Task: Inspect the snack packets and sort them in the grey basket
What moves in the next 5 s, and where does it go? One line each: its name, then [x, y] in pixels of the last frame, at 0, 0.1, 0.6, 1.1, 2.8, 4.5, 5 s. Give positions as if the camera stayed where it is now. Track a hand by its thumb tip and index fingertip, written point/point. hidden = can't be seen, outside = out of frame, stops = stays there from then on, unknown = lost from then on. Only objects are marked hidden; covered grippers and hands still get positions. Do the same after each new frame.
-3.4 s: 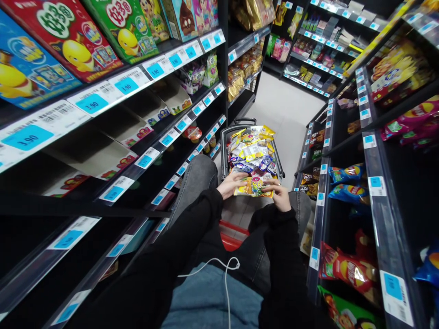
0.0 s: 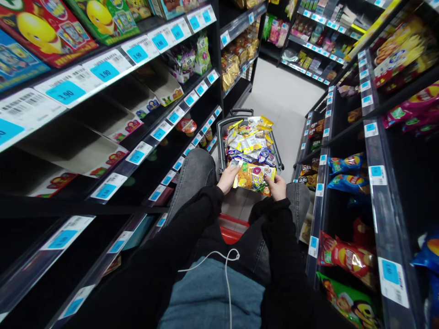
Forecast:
yellow pineapple candy packet: [254, 177] [255, 177] [256, 180] [251, 175] [251, 175] [244, 143] [244, 143]
left hand: [241, 165]/[245, 170] [239, 164]/[248, 170] [240, 165]/[250, 180] [245, 178]/[245, 167] [244, 175]/[242, 162] unknown

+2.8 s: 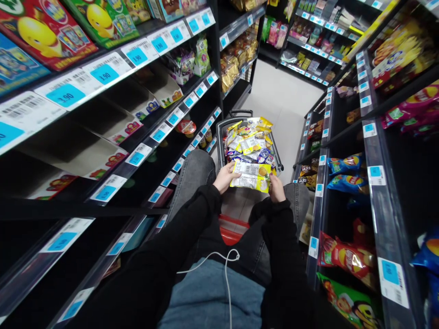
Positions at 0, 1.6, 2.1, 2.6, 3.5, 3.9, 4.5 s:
yellow pineapple candy packet: [250, 175] [244, 144] stops
yellow pineapple candy packet: hidden hidden hidden [159, 87] [247, 166] [244, 159] [251, 168]
right hand: [267, 174]/[262, 169] [256, 159]/[254, 160] [254, 158]/[253, 161] [253, 160]/[251, 162] [260, 172]/[264, 159] unknown

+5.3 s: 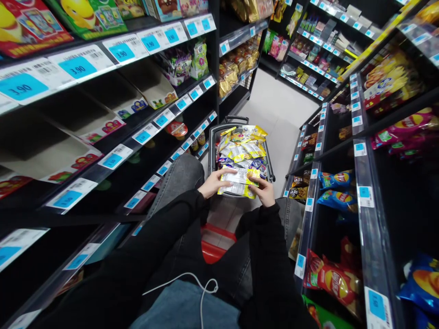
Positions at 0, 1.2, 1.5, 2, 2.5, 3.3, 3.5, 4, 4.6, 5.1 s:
yellow pineapple candy packet: [239, 182] [239, 183] [239, 182] [242, 182] [238, 187] [242, 184] [242, 184] [242, 185] [238, 214] [227, 200]
left hand: [233, 184]/[237, 173] [233, 178]/[234, 177] [233, 178]/[229, 180] [233, 179]/[233, 179] [229, 177]/[231, 180] [228, 182]/[230, 166] [232, 187]/[235, 174] [228, 184]/[233, 178] [223, 217]/[219, 219] [213, 197]/[215, 192]
right hand: [249, 185]/[250, 179] [251, 179]/[253, 182] [250, 180]/[254, 180] [254, 180]/[259, 177] [245, 186]/[245, 182] [248, 187]/[248, 185] [248, 188]/[248, 186] [248, 186]/[247, 186] [241, 206]/[243, 207] [235, 197]/[237, 197]

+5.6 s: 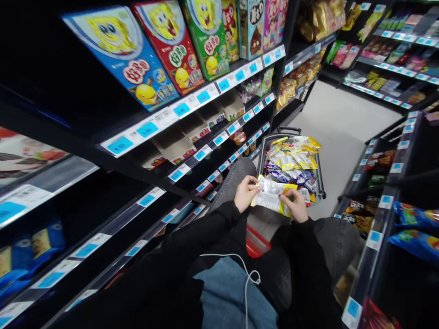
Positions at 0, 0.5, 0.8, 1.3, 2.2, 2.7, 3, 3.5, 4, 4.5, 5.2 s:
left hand: [264, 189]/[259, 183] [261, 183]/[260, 185] [261, 182]/[258, 185] [263, 183]/[261, 184] [273, 205]/[273, 196] [270, 204]/[272, 194] [262, 182]/[272, 184] [258, 179]/[261, 185] [268, 188]/[269, 189] [273, 202]/[273, 195] [262, 183]/[270, 187]
right hand: [281, 195]/[287, 200] [285, 191]/[284, 187] [289, 204]/[288, 186] [291, 192]/[291, 196] [285, 195]/[288, 190] [289, 202]/[289, 200] [286, 205]/[288, 212] [288, 190]/[286, 194] [295, 190]/[292, 193] [298, 190]/[295, 193] [295, 196]/[290, 195]

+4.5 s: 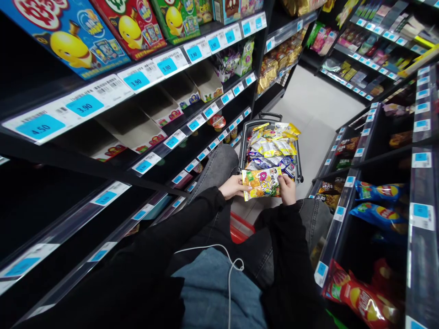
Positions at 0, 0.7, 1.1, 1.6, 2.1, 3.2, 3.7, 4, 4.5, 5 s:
yellow pineapple candy packet: [262, 183] [262, 181] [256, 182] [255, 182] [256, 181] [257, 194] [251, 156] [253, 159] stops
purple grape candy packet: hidden hidden hidden hidden hidden hidden hidden hidden [233, 58] [225, 68]
left hand: [254, 189]/[255, 182] [243, 171]/[252, 175] [249, 186]/[251, 167] [252, 186]/[251, 177] [250, 181]/[247, 179] [245, 185]/[247, 180] [233, 168]/[238, 168] [227, 96]/[229, 87] [231, 64]/[232, 61] [222, 56]/[216, 61]
right hand: [279, 176]/[276, 179] [276, 182]/[272, 182] [271, 181]/[272, 169] [263, 186]/[261, 182] [265, 185]/[260, 183] [264, 192]/[263, 190] [254, 154]/[256, 154] [257, 170]/[257, 171] stops

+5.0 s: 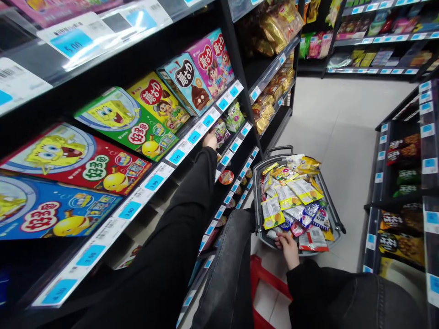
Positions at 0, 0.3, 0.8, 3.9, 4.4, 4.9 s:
purple grape candy packet: [220, 133] [219, 133] [237, 163] [336, 241] [328, 237] [320, 232]
small dark purple snack pack: hidden hidden hidden [249, 192] [244, 198] [238, 205]
left hand: [213, 128]/[211, 131] [206, 131]/[206, 134] [223, 164]/[228, 167] [251, 199]/[251, 198] unknown

